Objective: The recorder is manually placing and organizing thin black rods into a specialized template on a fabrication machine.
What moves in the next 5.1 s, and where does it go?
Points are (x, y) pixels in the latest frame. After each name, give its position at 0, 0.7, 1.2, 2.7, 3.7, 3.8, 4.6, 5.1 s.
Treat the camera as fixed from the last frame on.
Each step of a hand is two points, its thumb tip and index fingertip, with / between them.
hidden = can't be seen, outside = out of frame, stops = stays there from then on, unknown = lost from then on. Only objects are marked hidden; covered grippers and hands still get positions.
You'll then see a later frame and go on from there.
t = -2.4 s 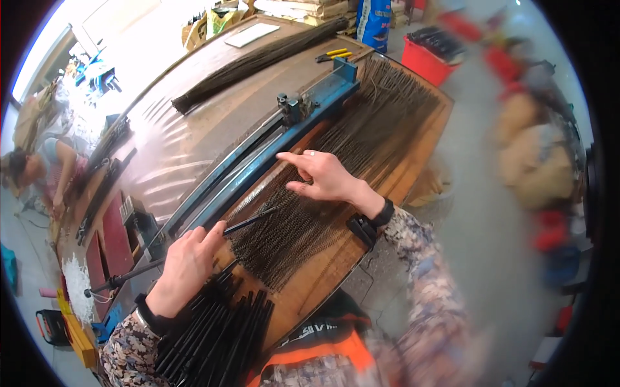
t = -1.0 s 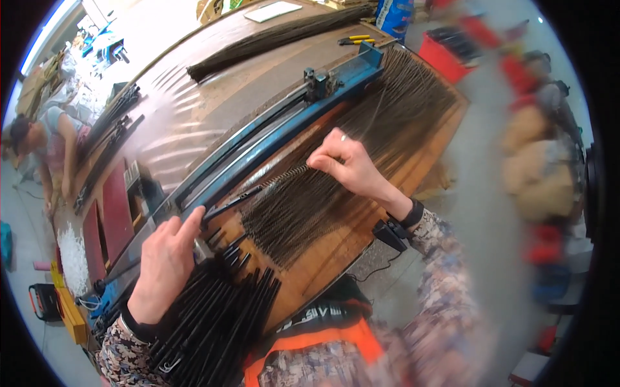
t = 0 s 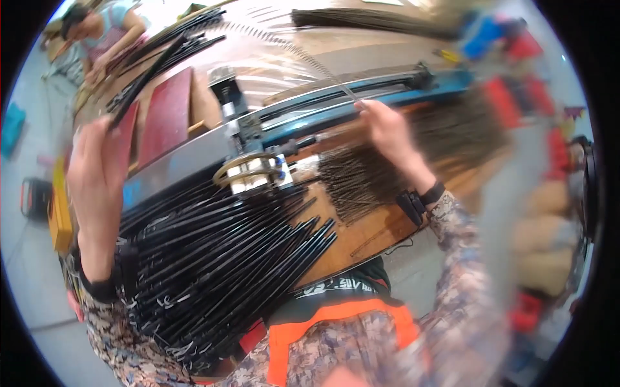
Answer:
thin black rod: (97, 150) (51, 278) (113, 184) (153, 171) hidden hidden hidden hidden
long coiled metal spring: (310, 60) (171, 38) hidden hidden hidden hidden hidden hidden
thin black rod: hidden hidden hidden hidden (250, 352) (251, 355) (267, 336) (317, 220)
black machine lever: (305, 142) hidden hidden (352, 165) hidden hidden hidden hidden
left hand: (110, 135)/(109, 118) (65, 257)/(52, 225) (211, 155)/(228, 134) (225, 129)/(219, 133) (321, 305)/(315, 297) (330, 310)/(326, 295) (363, 293)/(365, 281) (355, 215)/(395, 189)
right hand: (363, 111)/(357, 101) (230, 133)/(232, 130) (426, 108)/(425, 107) (370, 172)/(365, 162) (379, 253)/(372, 248) (388, 251)/(379, 244) (418, 262)/(395, 257) (456, 176)/(470, 151)

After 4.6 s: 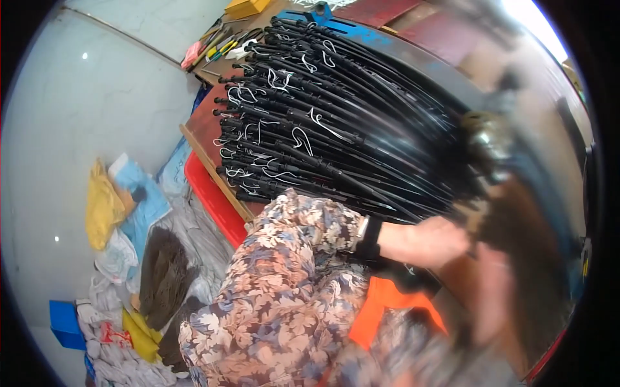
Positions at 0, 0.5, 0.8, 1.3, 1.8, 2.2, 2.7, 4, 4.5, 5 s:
thin black rod: (354, 211) (471, 126) (501, 119) (478, 74) (432, 50) (394, 16) (385, 34) (440, 64) (451, 72) (452, 62)
long coiled metal spring: hidden (535, 258) (554, 291) (556, 246) (555, 190) hidden (520, 62) hidden hidden hidden
black machine lever: hidden hidden hidden (543, 195) (543, 195) (543, 195) (543, 195) (543, 195) (529, 206) (523, 213)
left hand: (441, 248)/(451, 241) (506, 172)/(528, 183) (528, 162)/(551, 177) (518, 122)/(535, 132) (478, 74)/(498, 78) (430, 14)/(441, 4) (412, 37)/(423, 27) (497, 117)/(492, 112) (491, 109)/(487, 104) (463, 107)/(472, 103)
right hand: (481, 269)/(481, 243) (535, 253)/(552, 248) (549, 243)/(573, 240) (544, 218)/(562, 208) (543, 204)/(555, 190) (529, 125)/(527, 121) (512, 131)/(514, 133) (519, 256)/(528, 248) (505, 216)/(512, 209) (501, 258)/(513, 256)

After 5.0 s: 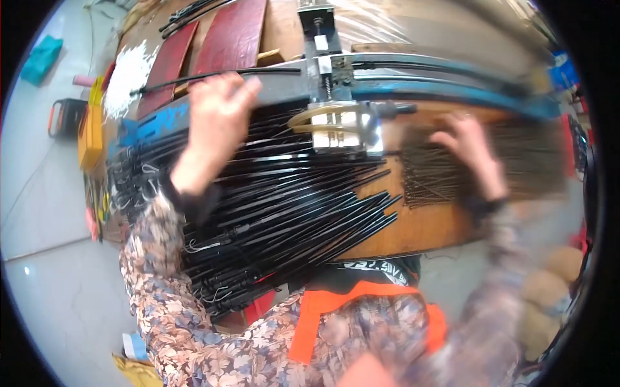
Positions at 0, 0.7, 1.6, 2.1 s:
thin black rod: (213, 75) (234, 6) stops
thin black rod: hidden (271, 166) (335, 174) (362, 103)
long coiled metal spring: hidden (476, 160) (500, 169) (538, 162)
left hand: (255, 103)/(255, 91) (294, 169)/(307, 153) (361, 182)/(384, 164) (394, 120)/(425, 106)
right hand: (432, 134)/(438, 119) (414, 154)/(413, 143) (434, 175)/(448, 153) (492, 133)/(514, 117)

